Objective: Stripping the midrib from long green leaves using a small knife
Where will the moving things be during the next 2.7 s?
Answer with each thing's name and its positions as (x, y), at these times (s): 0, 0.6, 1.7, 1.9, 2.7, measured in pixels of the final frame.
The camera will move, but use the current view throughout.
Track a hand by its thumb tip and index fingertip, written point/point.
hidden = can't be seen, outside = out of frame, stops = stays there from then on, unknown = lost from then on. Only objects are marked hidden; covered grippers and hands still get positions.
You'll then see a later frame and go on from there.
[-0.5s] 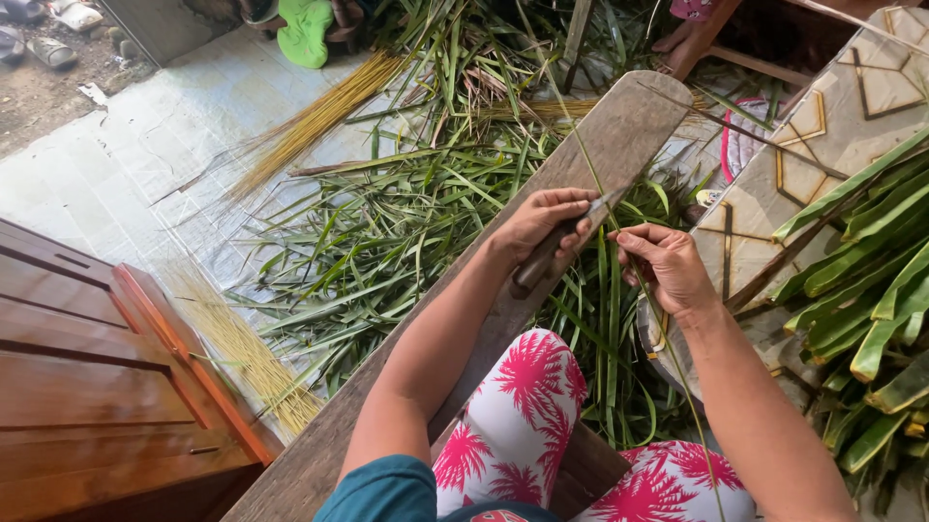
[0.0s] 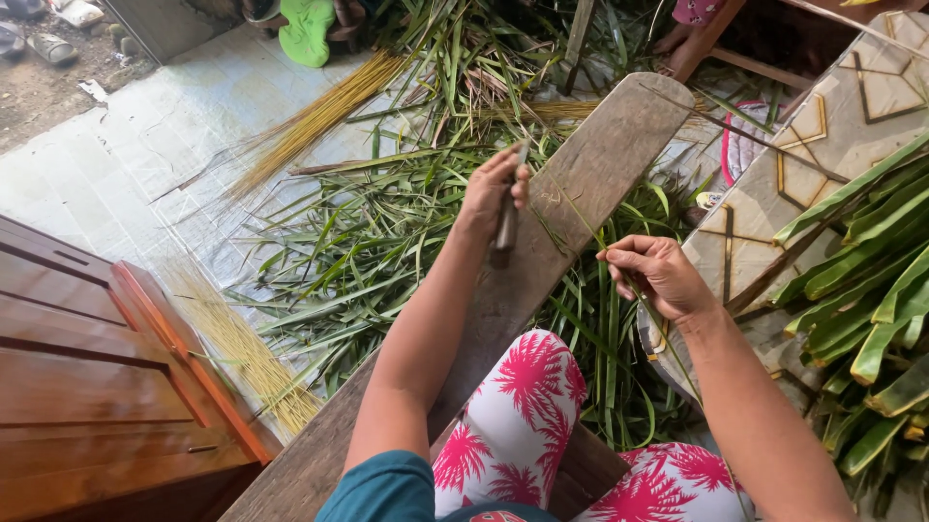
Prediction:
small knife with wooden handle: (511, 204) (571, 247) (556, 229) (540, 222) (488, 201)
thin green leaf midrib: (607, 254) (622, 230) (608, 242) stops
left hand: (512, 160)/(519, 146) (599, 215)/(611, 201) (576, 202)/(583, 196) (561, 192)/(568, 185) (495, 157)/(501, 145)
right hand: (608, 254)/(604, 252) (621, 237)/(623, 229) (610, 246)/(609, 237) stops

